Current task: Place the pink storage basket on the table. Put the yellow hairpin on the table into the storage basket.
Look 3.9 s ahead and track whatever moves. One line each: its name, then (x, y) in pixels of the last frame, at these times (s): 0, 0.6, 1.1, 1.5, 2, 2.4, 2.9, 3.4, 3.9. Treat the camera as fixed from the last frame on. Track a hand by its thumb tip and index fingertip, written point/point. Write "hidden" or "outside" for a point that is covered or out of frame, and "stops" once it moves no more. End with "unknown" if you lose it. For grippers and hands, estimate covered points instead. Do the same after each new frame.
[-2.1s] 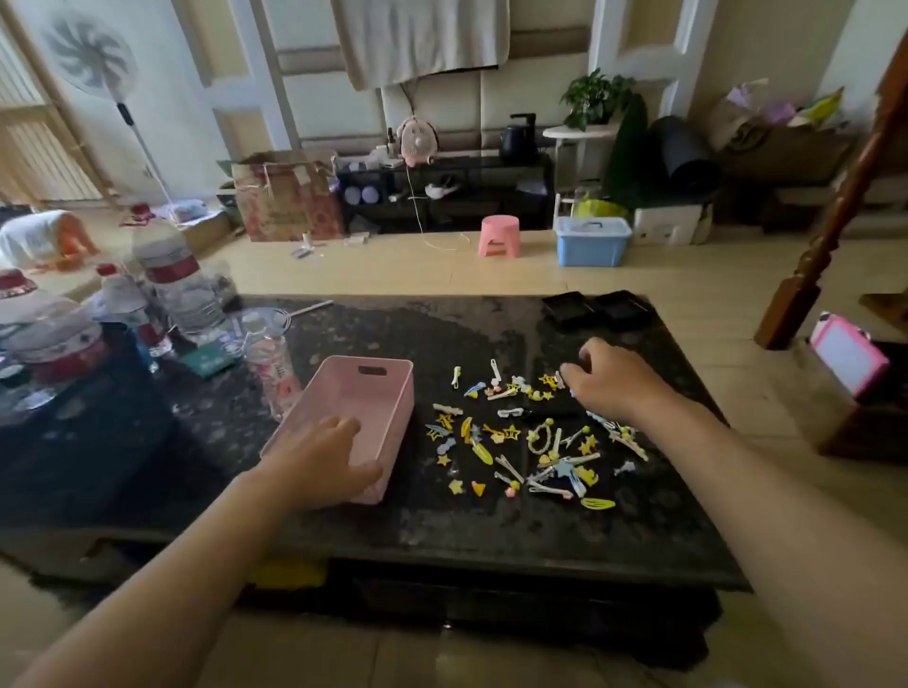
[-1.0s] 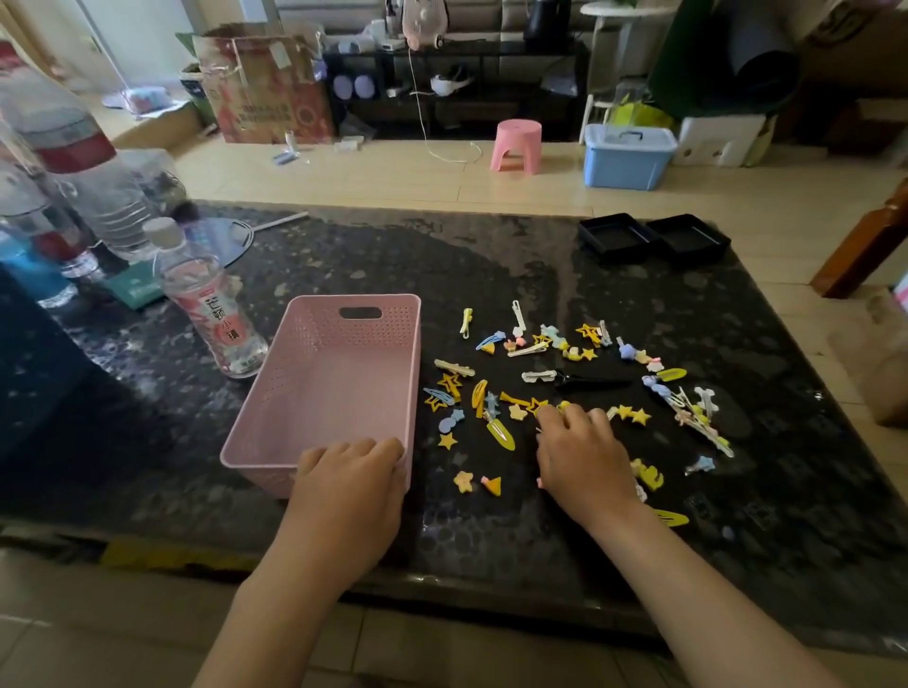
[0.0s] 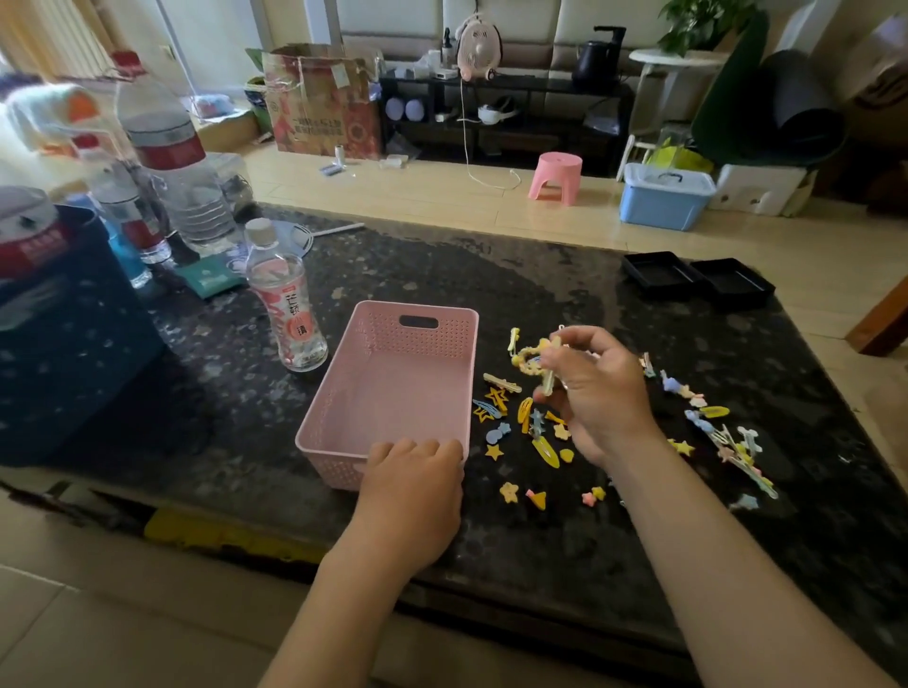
bunch of yellow and cream hairpins: (535, 360) (385, 394) stops
yellow snap clip with star hairpins: (545, 450) (541, 443) (537, 437) (533, 430) (513, 412) (343, 426) stops
yellow star hairpins: (497, 399) (497, 399) (497, 399) (497, 399) (497, 399) (498, 399) (501, 400) (503, 401) (457, 359)
left hand: (463, 463)/(464, 454) (461, 475)/(461, 455) (314, 428)/(255, 410) (343, 439)/(328, 436) (356, 440)/(336, 434) (354, 440)/(334, 431) (339, 439)/(330, 427) stops
right hand: (539, 353)/(548, 342) (417, 350)/(402, 332) (507, 446)/(549, 382) (530, 438)/(531, 417) (529, 390)/(528, 371) (422, 372)/(413, 349) (470, 442)/(488, 370) (509, 416)/(501, 409) (454, 346)/(457, 331)

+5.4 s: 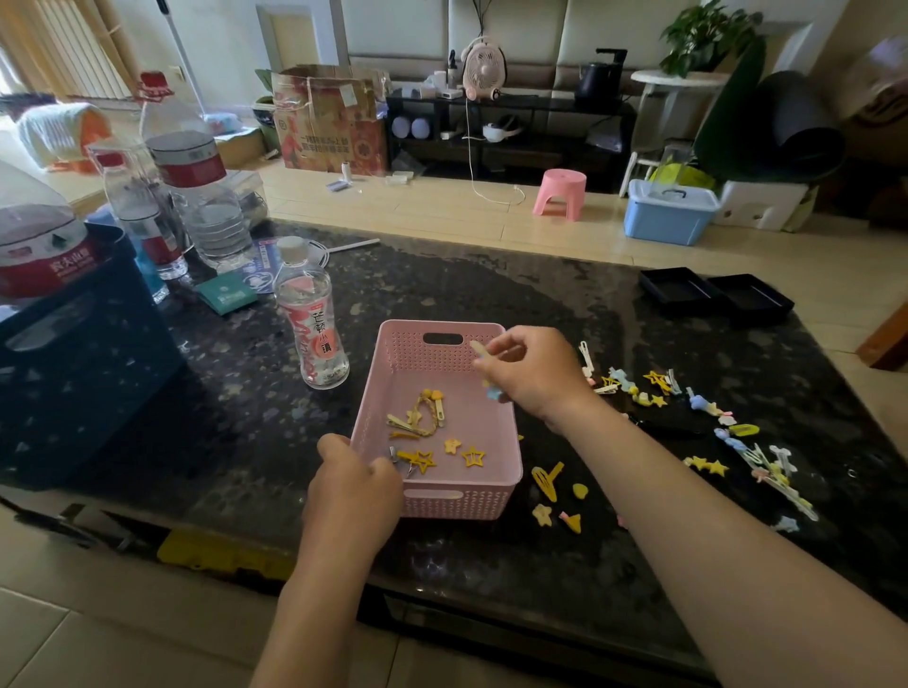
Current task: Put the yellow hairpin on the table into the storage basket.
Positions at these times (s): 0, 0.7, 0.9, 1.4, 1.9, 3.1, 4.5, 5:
bunch of blue and cream hairpins: (491, 376) (422, 445) stops
right hand: (472, 354)/(481, 353) (533, 530)/(515, 431) (537, 503)/(518, 464) (567, 461)/(548, 452) (486, 378)/(479, 346) (537, 480)/(531, 479) (530, 405)/(534, 399) (547, 388)/(539, 367)

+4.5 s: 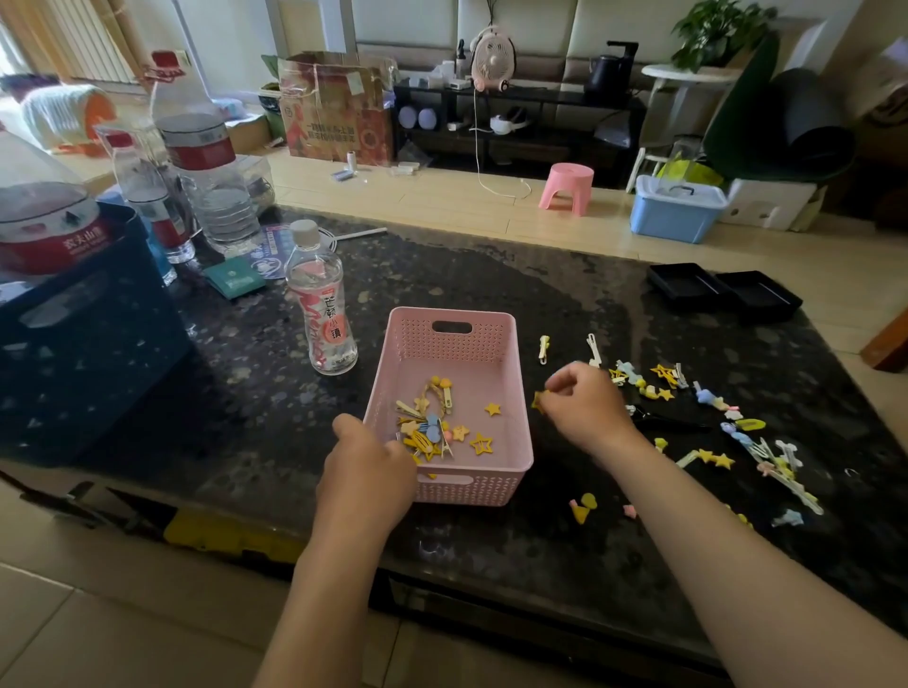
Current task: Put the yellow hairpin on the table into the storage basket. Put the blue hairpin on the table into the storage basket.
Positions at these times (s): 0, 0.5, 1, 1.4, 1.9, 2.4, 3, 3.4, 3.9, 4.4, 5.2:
pink storage basket: (448, 401) (461, 401) (485, 402) (487, 403) (501, 404) (503, 404) (502, 405) (502, 405) (513, 413) (525, 420) (534, 421)
blue star hairpin: (703, 502) (703, 502) (703, 502) (703, 502) (703, 502) (703, 502) (703, 502) (691, 492) (675, 479) (660, 466) (565, 406)
left hand: (381, 443)/(373, 437) (399, 444)/(386, 432) (423, 444)/(412, 434) (425, 444)/(414, 434) (442, 442)/(428, 432) (440, 444)/(429, 434) (440, 445)/(428, 435) (445, 439)/(427, 432) (445, 450)/(433, 456) (470, 454)/(449, 450) (477, 455)/(459, 448)
right hand: (538, 394)/(543, 389) (558, 376)/(550, 356) (579, 515)/(575, 499) (594, 460)/(603, 456) (644, 430)/(640, 392) (624, 506)/(629, 475) (650, 433)/(646, 433) (568, 399)/(551, 367) (669, 548)/(656, 483) (676, 484)/(664, 481) (695, 459)/(689, 417)

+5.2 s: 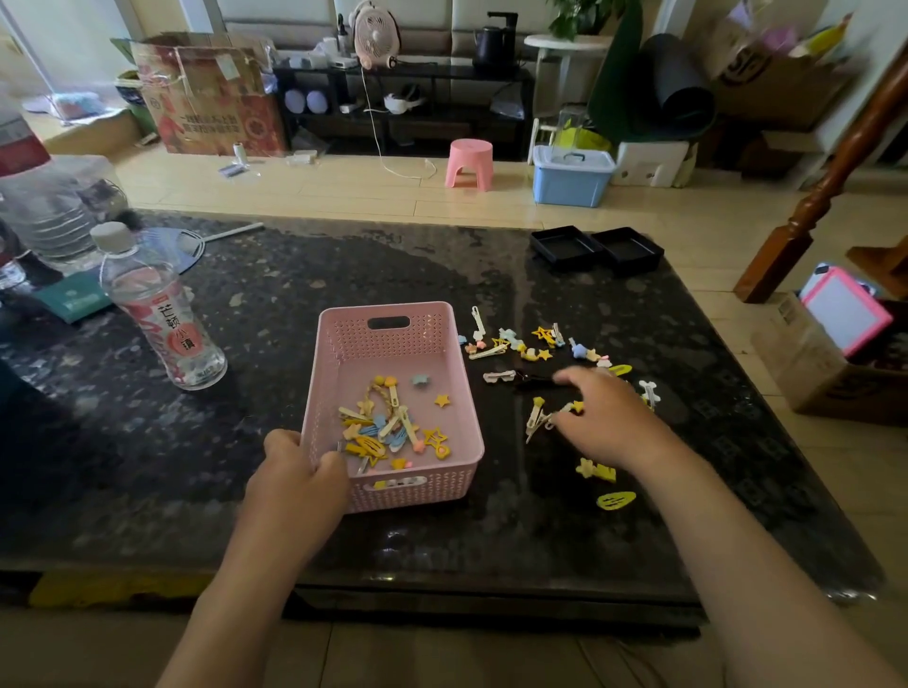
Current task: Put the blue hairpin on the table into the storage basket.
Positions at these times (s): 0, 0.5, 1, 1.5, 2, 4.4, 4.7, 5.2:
yellow-green star hairpin: (596, 470) (589, 463) (566, 455) (420, 437) hidden hidden hidden hidden
yellow oval snap hairpin: (616, 499) (616, 499) (616, 499) (613, 499) (610, 499) (358, 382) stops
cream hairpins with yellow stars: (553, 416) (553, 416) (553, 416) (553, 416) (553, 416) hidden (547, 410) (529, 379)
left hand: (334, 447)/(316, 443) (325, 453)/(317, 459) (302, 499)/(299, 533) (314, 475)/(314, 487) (316, 476)/(319, 501) (335, 450)/(324, 443) (334, 445)/(321, 439) (335, 442)/(322, 439)
right hand: (555, 412)/(551, 373) (586, 469)/(572, 450) (560, 450)/(563, 448) (455, 371)/(437, 364) (607, 517)/(600, 486) (526, 397)/(564, 372) (532, 419)/(552, 410) (535, 390)/(528, 392)

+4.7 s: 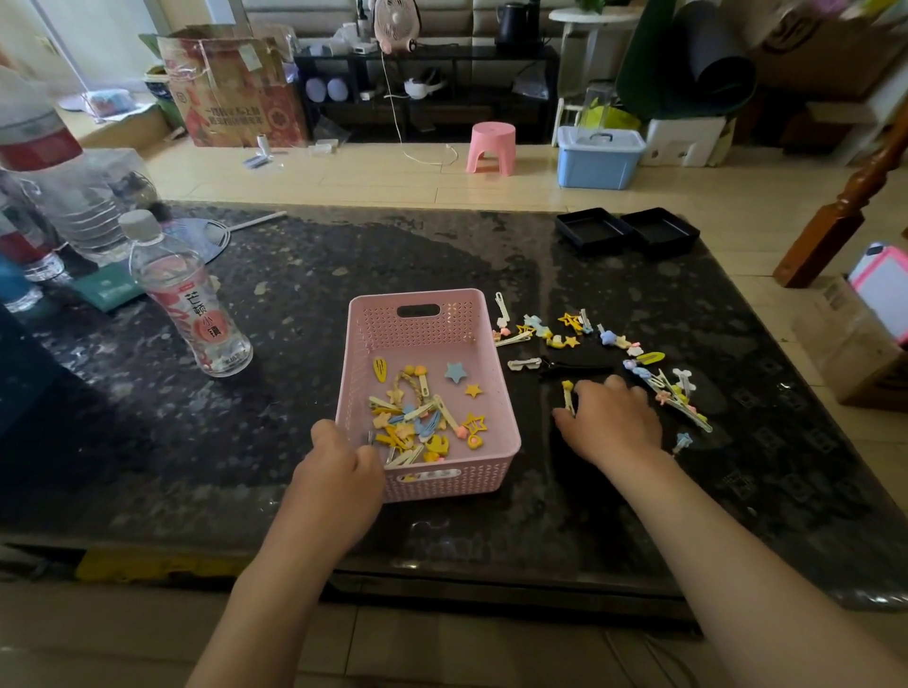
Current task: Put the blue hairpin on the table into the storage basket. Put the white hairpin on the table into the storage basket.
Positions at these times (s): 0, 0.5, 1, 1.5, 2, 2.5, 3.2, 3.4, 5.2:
cream hairpins with yellow stars: (573, 399) (555, 366) (430, 410) hidden hidden hidden hidden hidden hidden
bunch of pastel hairpins: (692, 414) (692, 414) (692, 414) (687, 411) (643, 397) (463, 369) hidden hidden hidden
left hand: (356, 432)/(343, 426) (357, 429)/(344, 426) (360, 437)/(348, 431) (326, 473)/(354, 491) (356, 434)/(344, 426) (355, 433)/(347, 422) (355, 431)/(344, 425) (356, 430)/(343, 423) (360, 438)/(350, 435)
right hand: (558, 407)/(579, 399) (561, 377)/(554, 380) (494, 351)/(496, 326) (657, 436)/(711, 420) (642, 419)/(642, 412) (466, 353)/(467, 344) (643, 397)/(651, 401) (650, 403)/(644, 405) (463, 375)/(456, 358)

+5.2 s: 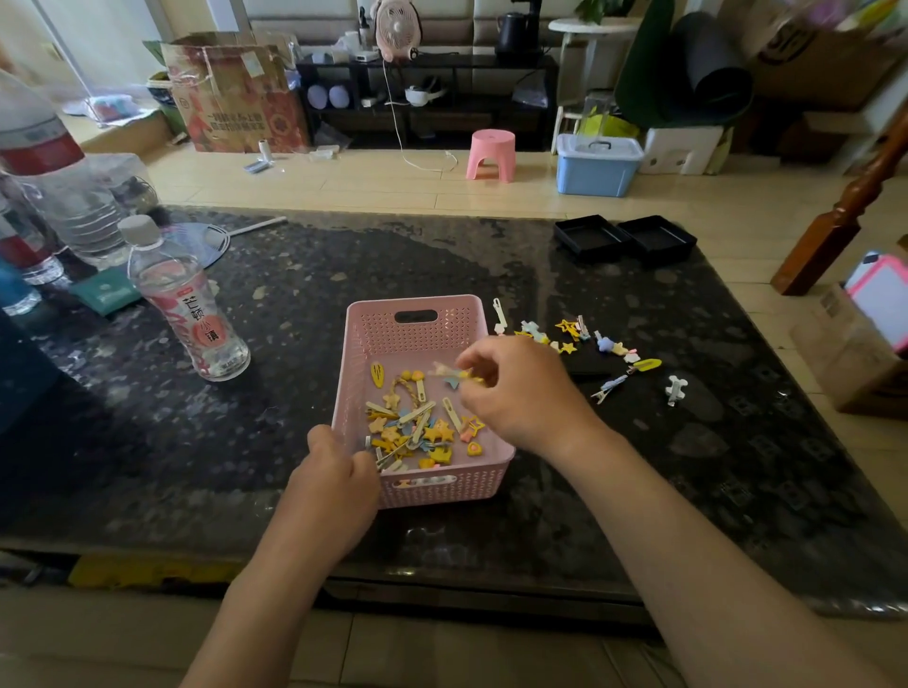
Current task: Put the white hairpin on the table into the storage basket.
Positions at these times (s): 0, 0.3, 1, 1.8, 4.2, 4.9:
blue bead hairpin: (611, 386) (609, 393) (607, 401) (416, 444) hidden hidden
small white hairpin: (520, 370) (520, 370) (520, 370) (520, 370) (521, 385) (422, 350)
long black hair clip: (570, 375) (570, 375) (570, 375) (570, 375) (586, 374) (462, 359)
right hand: (460, 381)/(453, 363) (529, 353)/(512, 340) (609, 407)/(600, 400) (644, 390)/(679, 347) (537, 394)/(529, 379) (428, 356)/(423, 347)

